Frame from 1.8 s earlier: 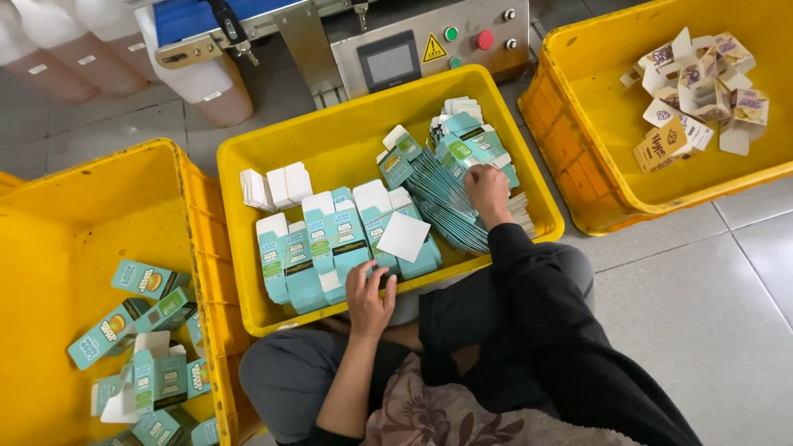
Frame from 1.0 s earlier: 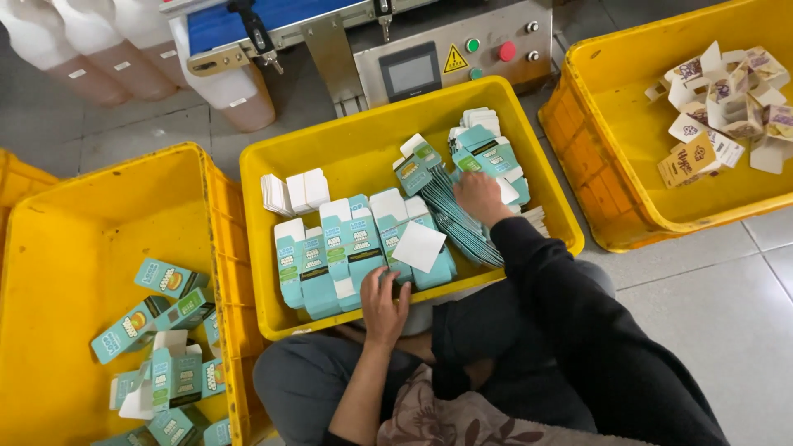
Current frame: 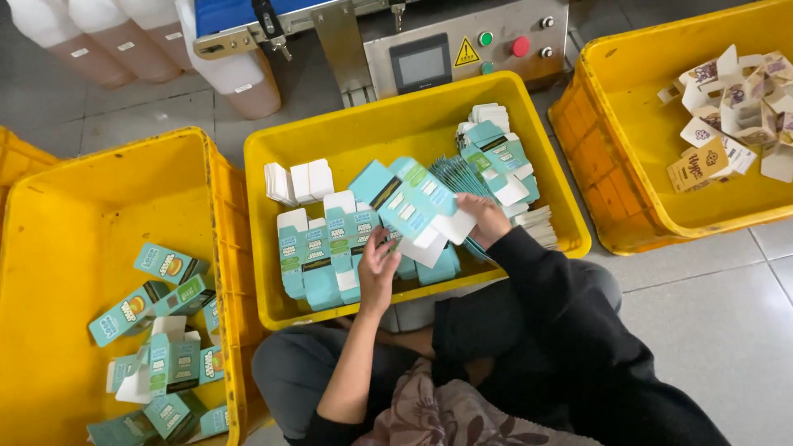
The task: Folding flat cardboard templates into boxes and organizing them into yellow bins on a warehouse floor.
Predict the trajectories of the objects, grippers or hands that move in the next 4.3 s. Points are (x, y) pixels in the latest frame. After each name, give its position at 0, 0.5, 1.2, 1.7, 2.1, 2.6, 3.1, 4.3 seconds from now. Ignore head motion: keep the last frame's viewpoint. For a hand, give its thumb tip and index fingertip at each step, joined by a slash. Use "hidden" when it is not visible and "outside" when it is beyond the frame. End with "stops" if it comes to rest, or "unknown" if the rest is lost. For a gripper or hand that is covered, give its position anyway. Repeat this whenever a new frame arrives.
teal printed carton: (413, 206) (385, 238) (410, 248) (403, 256) (410, 271) (414, 277) (417, 274) (422, 272)
left hand: (400, 250)/(380, 227) (403, 241)/(389, 241) (402, 247)/(389, 225) (416, 257)/(368, 229) (420, 269)/(393, 240) (423, 267)/(383, 233) (437, 291)/(396, 239) (437, 293)/(400, 233)
right hand: (459, 198)/(451, 196) (426, 235)/(417, 239) (426, 246)/(422, 241) (421, 248)/(416, 206) (418, 265)/(409, 237) (420, 252)/(430, 216) (428, 237)/(421, 231) (426, 240)/(404, 232)

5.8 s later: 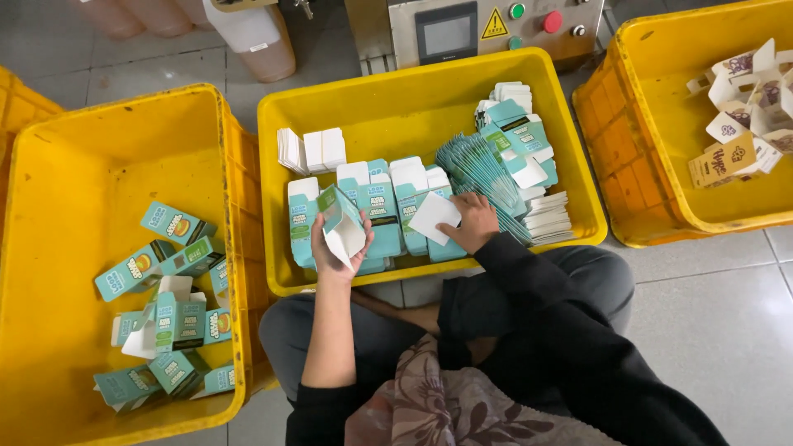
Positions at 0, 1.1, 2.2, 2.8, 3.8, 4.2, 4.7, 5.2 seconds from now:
teal printed carton: (341, 224) (342, 230) (359, 229) (354, 231) (355, 233) (356, 232) (357, 231) (353, 224)
white card insert: (434, 217) (435, 219) (360, 234) (353, 236) (356, 238) (356, 238) (362, 239) (362, 223)
left hand: (316, 209)/(349, 209) (312, 212)/(360, 212) (342, 217)/(363, 221) (342, 217)/(363, 219) (337, 213)/(364, 216) (342, 212)/(366, 220) (343, 214)/(362, 225) (338, 216)/(356, 221)
right hand: (439, 227)/(451, 200) (444, 226)/(435, 207) (367, 236)/(353, 237) (365, 222)/(353, 223) (368, 238)/(358, 240) (366, 234)/(350, 227) (366, 233)/(364, 238) (422, 243)/(404, 236)

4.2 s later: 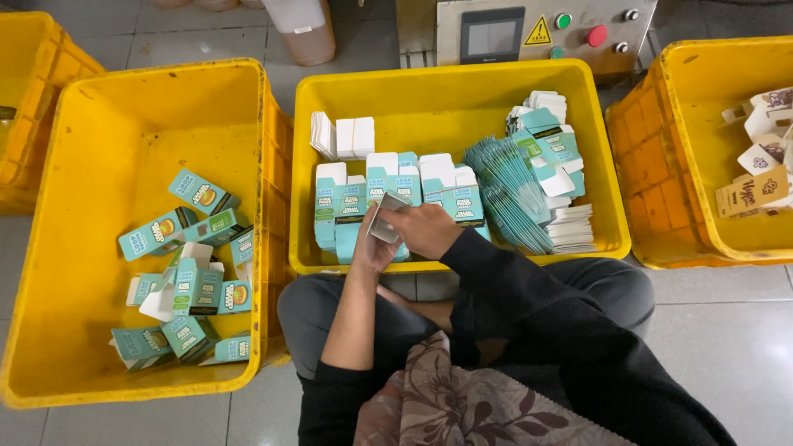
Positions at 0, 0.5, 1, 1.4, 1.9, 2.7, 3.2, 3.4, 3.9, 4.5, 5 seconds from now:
teal printed carton: (388, 218) (390, 217) (386, 210) (244, 229) (221, 327) stops
teal printed carton: hidden hidden hidden hidden hidden (498, 176) (422, 212) (420, 211) (443, 221) (452, 256) (455, 256)
left hand: (371, 199)/(392, 210) (372, 201)/(388, 214) (366, 203)/(382, 210) (223, 243)/(247, 233) (283, 224)/(293, 226) (413, 219)/(404, 205) (443, 226)/(428, 218) (423, 221)/(411, 223) (443, 224)/(418, 200) (454, 250)/(436, 214) (458, 242)/(426, 214)
right hand: (395, 222)/(380, 213) (395, 221)/(392, 226) (450, 236)/(434, 227) (496, 239)/(484, 233) (503, 224)/(509, 219) (530, 175)/(534, 167) (457, 221)/(454, 218) (448, 232)/(445, 207) (464, 240)/(456, 204) (460, 235)/(454, 221) (461, 231)/(467, 215)

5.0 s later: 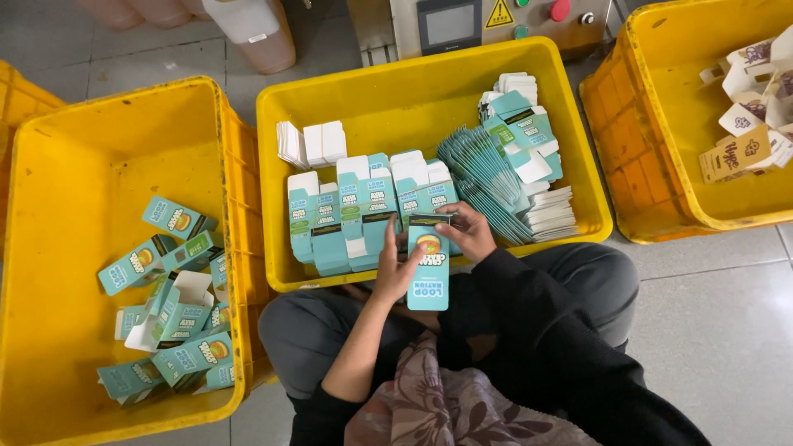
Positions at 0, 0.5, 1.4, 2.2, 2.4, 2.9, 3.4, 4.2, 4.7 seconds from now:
teal printed carton: (429, 255) (429, 259) (426, 262) (424, 260) (423, 260) (412, 249) (367, 230) stops
left hand: (428, 243)/(395, 215) (458, 275)/(401, 215) (449, 275)/(396, 208) (446, 274)/(393, 205) (447, 274)/(392, 206) (449, 256)/(394, 203) (348, 217)/(368, 214) stops
right hand: (434, 229)/(438, 212) (433, 221)/(430, 216) (438, 230)/(430, 219) (428, 235)/(414, 217) (426, 232)/(412, 219) (446, 206)/(440, 184) (556, 190)/(545, 183) (544, 187)/(544, 176) (543, 184)/(545, 174)

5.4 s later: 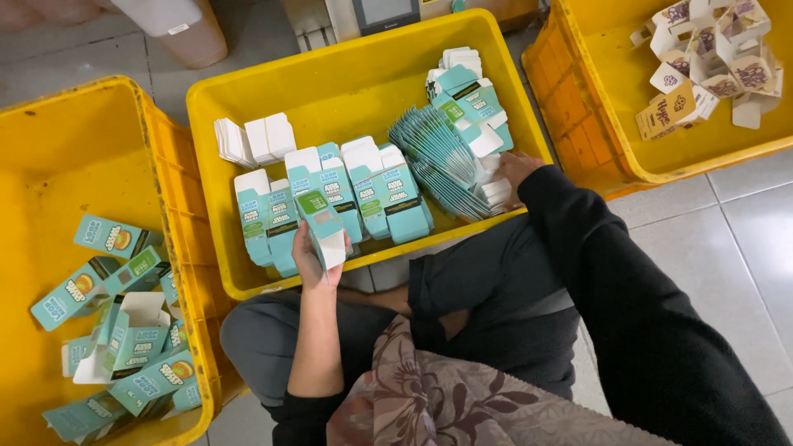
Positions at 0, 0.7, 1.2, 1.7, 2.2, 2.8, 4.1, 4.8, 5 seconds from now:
small stack of white cards: (492, 173) (494, 177) (493, 176) (494, 175) (492, 177) (495, 178) (386, 208) (373, 222) (373, 222)
right hand: (504, 204)/(496, 171) (504, 204)/(504, 188) (504, 194)/(500, 184) (505, 199)/(509, 193) (508, 202)/(511, 193) (511, 196)/(515, 191) (409, 202)/(423, 170) (415, 185)/(414, 169) (415, 171)/(416, 164)

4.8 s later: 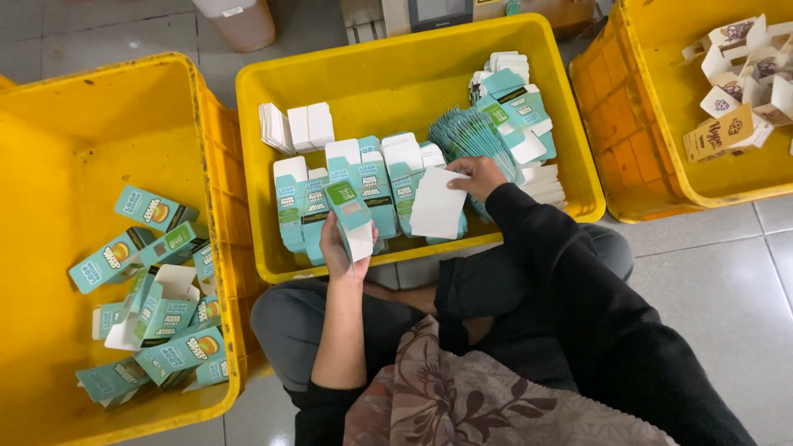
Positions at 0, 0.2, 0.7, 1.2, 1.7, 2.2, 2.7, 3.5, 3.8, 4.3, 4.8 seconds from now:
teal printed carton: (349, 218) (350, 219) (350, 219) (348, 219) (349, 218) (355, 222) (361, 218) (359, 220) (359, 218) (360, 225) (315, 228)
white card insert: (440, 197) (439, 185) (433, 188) (422, 190) (417, 194) (419, 194) (379, 222) (356, 224) (356, 227) (356, 232) (317, 229)
left hand: (328, 208)/(349, 204) (327, 208)/(348, 203) (327, 209)/(349, 204) (325, 209)/(346, 204) (326, 208)/(348, 205) (330, 205)/(356, 205) (334, 210)/(356, 209) (337, 212)/(358, 213) (341, 213)/(361, 216) (336, 214)/(352, 214) (290, 224)/(304, 216)
right hand: (448, 186)/(447, 171) (449, 173)/(450, 166) (443, 168)/(442, 161) (427, 196)/(427, 199) (431, 204)/(424, 174) (430, 206)/(430, 189) (387, 228)/(373, 228) (357, 224)/(358, 233) (362, 229)/(367, 237) (374, 238)/(347, 218) (414, 245)/(374, 225)

